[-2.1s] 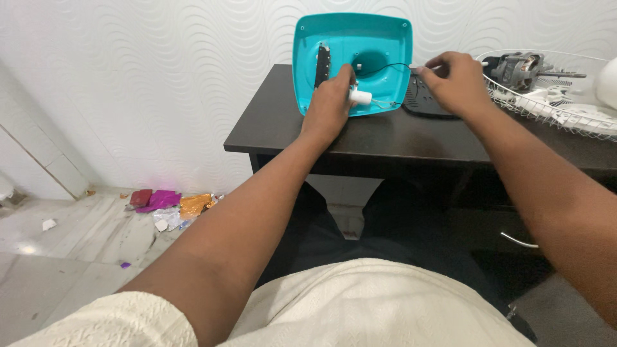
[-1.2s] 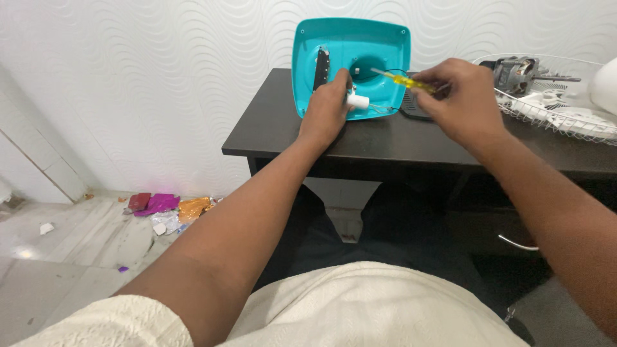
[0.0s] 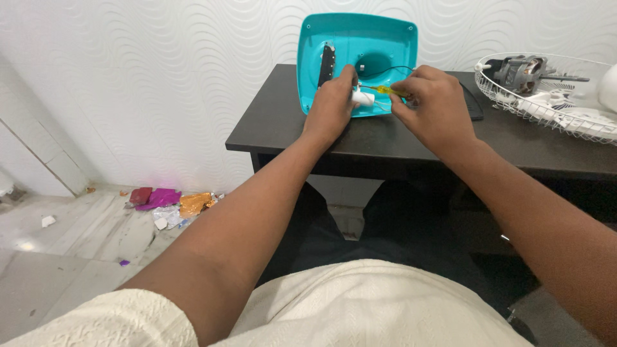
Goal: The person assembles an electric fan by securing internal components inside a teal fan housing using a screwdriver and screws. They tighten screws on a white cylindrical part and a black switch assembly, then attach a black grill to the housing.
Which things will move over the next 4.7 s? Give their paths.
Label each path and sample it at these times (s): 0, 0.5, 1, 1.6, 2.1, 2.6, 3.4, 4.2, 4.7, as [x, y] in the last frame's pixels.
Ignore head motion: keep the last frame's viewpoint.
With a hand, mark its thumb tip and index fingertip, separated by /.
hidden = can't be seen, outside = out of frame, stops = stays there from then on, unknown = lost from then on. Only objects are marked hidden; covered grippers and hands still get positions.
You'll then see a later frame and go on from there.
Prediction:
left hand: [357, 101]/[353, 81] [357, 102]/[353, 80] [357, 101]/[353, 82] [357, 102]/[353, 82] [356, 101]/[354, 82] [355, 101]/[354, 83] [350, 97]/[351, 84] [309, 57]/[312, 65] [316, 55]/[317, 64]
right hand: [390, 98]/[393, 90] [387, 92]/[394, 81] [384, 96]/[391, 87] [380, 97]/[387, 85] [378, 100]/[384, 90] [371, 102]/[378, 92] [374, 93]/[389, 90] [373, 89]/[384, 84] [381, 90]/[395, 86]

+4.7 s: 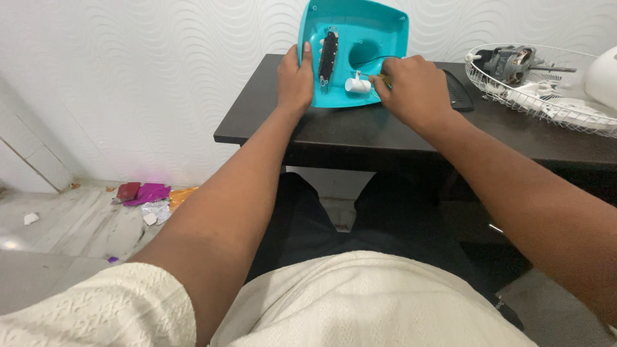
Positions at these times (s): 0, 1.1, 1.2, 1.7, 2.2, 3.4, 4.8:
yellow screwdriver: [381, 78] [374, 74] [372, 74] [371, 73] [370, 75] [383, 76] [369, 74]

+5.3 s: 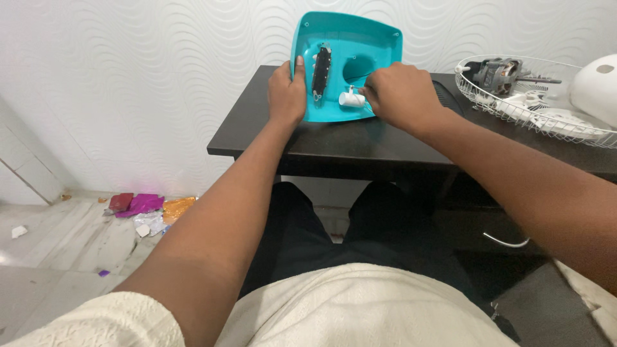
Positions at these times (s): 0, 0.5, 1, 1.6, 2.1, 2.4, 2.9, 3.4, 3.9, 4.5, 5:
teal fan housing: [347, 67] [346, 68] [347, 67] [346, 67] [348, 67] [347, 67] [347, 67] [343, 67] [356, 67] [365, 69] [359, 68]
yellow screwdriver: [362, 89] [363, 88] [374, 88] [371, 87] [364, 87] [363, 86] [363, 86] [362, 90] [351, 73] [351, 75] [342, 80]
black switch assembly: [321, 71] [321, 71] [321, 71] [321, 71] [321, 71] [321, 71] [321, 71] [321, 71] [330, 73] [337, 72] [329, 76]
left hand: [300, 56]/[302, 76] [299, 54]/[301, 77] [300, 55]/[300, 81] [299, 54]/[300, 81] [299, 55]/[299, 82] [298, 54]/[299, 79] [298, 55]/[299, 79] [296, 55]/[299, 76] [310, 54]/[317, 73] [322, 59]/[314, 80] [319, 60]/[311, 66]
right hand: [365, 93]/[380, 98] [367, 95]/[386, 100] [370, 95]/[373, 83] [366, 92]/[377, 85] [366, 93]/[383, 94] [365, 88]/[380, 91] [365, 87]/[374, 97] [366, 88]/[372, 103] [323, 78]/[348, 64] [327, 79]/[345, 67] [320, 87]/[337, 70]

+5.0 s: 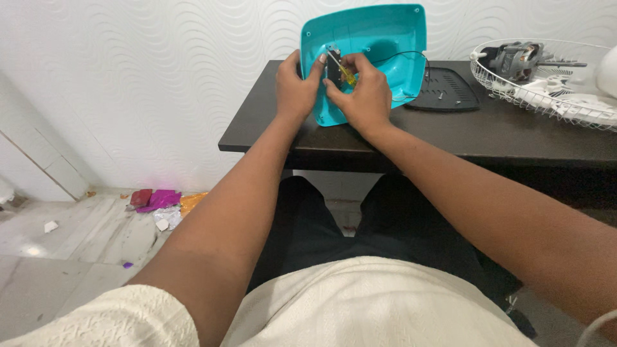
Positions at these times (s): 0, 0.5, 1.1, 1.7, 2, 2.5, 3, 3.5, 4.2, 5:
yellow screwdriver: [347, 74] [349, 74] [356, 50] [357, 53] [361, 52] [358, 46] [361, 45] [362, 76] [352, 80] [356, 84]
left hand: [323, 56]/[316, 61] [322, 59]/[308, 41] [330, 41]/[317, 15] [320, 43]/[313, 18] [325, 44]/[319, 21] [333, 50]/[321, 38] [330, 44]/[322, 40] [333, 48]/[319, 37] [329, 44]/[309, 37] [325, 47]/[309, 41]
right hand: [325, 83]/[343, 65] [328, 81]/[344, 60] [334, 62]/[341, 46] [331, 63]/[334, 53] [334, 62]/[337, 51] [334, 64]/[338, 56] [333, 66]/[336, 48] [333, 98]/[351, 88] [334, 100]/[347, 88] [337, 103]/[344, 85]

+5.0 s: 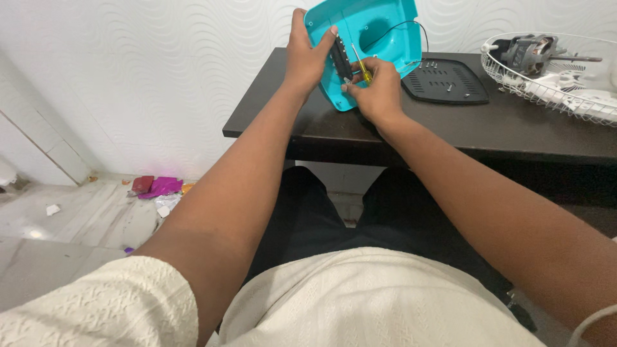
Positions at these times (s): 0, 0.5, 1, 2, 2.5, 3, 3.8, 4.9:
yellow screwdriver: [364, 70] [364, 71] [366, 71] [367, 72] [385, 69] [461, 70] [457, 81] hidden
small metal screw: [467, 95] [467, 95] [467, 95] [467, 95] [467, 95] [467, 95] [463, 96] [346, 34]
left hand: [334, 30]/[318, 24] [348, 38]/[317, 15] [334, 30]/[326, 25] [350, 51]/[319, 17] [347, 50]/[312, 10] [345, 52]/[314, 15] [347, 51]/[313, 11] [354, 51]/[325, 24]
right hand: [344, 90]/[352, 71] [345, 90]/[352, 73] [346, 90]/[352, 74] [346, 90]/[353, 74] [373, 69]/[372, 73] [465, 75]/[468, 64] [466, 96]/[466, 88] [352, 36]/[353, 32]

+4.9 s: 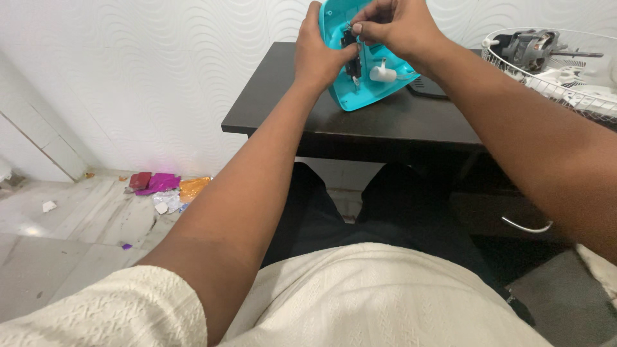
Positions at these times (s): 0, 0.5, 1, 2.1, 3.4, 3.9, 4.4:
yellow screwdriver: hidden hidden hidden [478, 41] [395, 18] [393, 15] [384, 20]
right hand: [357, 30]/[358, 25] [351, 28]/[359, 22] [385, 16]/[390, 7] [482, 46]/[483, 37] [381, 20]/[384, 12] [378, 16]/[381, 10] [380, 27]/[384, 3]

